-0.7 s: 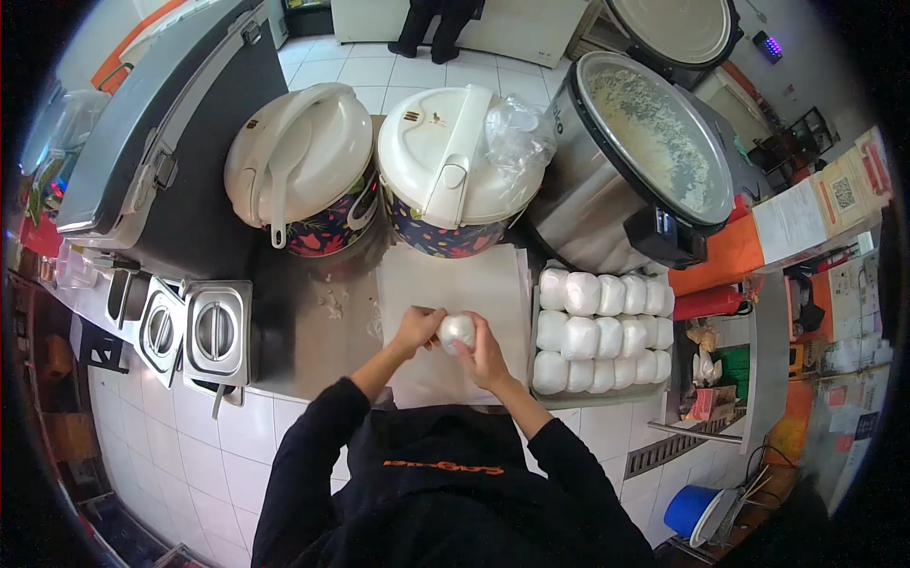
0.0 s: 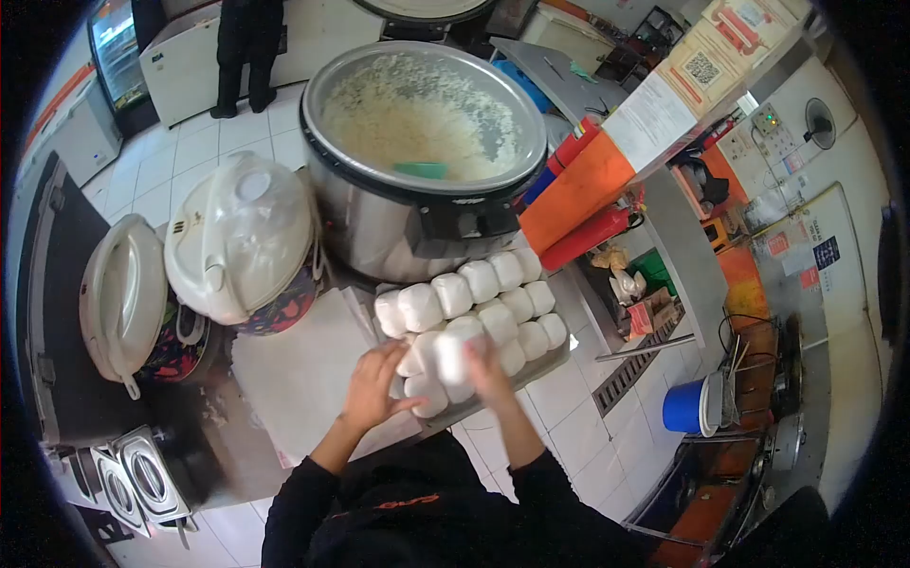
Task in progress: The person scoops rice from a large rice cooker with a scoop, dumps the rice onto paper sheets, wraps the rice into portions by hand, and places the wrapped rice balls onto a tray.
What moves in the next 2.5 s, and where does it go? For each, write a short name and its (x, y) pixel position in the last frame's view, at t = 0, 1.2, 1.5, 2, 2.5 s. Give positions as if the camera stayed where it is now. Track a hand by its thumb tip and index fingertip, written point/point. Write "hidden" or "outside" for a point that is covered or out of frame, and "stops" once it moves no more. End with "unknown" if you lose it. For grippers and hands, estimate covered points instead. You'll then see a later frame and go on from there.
green plastic rice scoop: (421, 170) (421, 170) (417, 167) (393, 106) (406, 151)
left hand: (426, 402)/(406, 351) (334, 378)/(305, 358) (334, 377)/(305, 358) (354, 355)/(326, 329) (361, 343)/(338, 316)
right hand: (462, 344)/(465, 337) (440, 134)/(443, 132) (424, 196)/(454, 188) (419, 95)/(419, 91) (427, 138)/(421, 139)

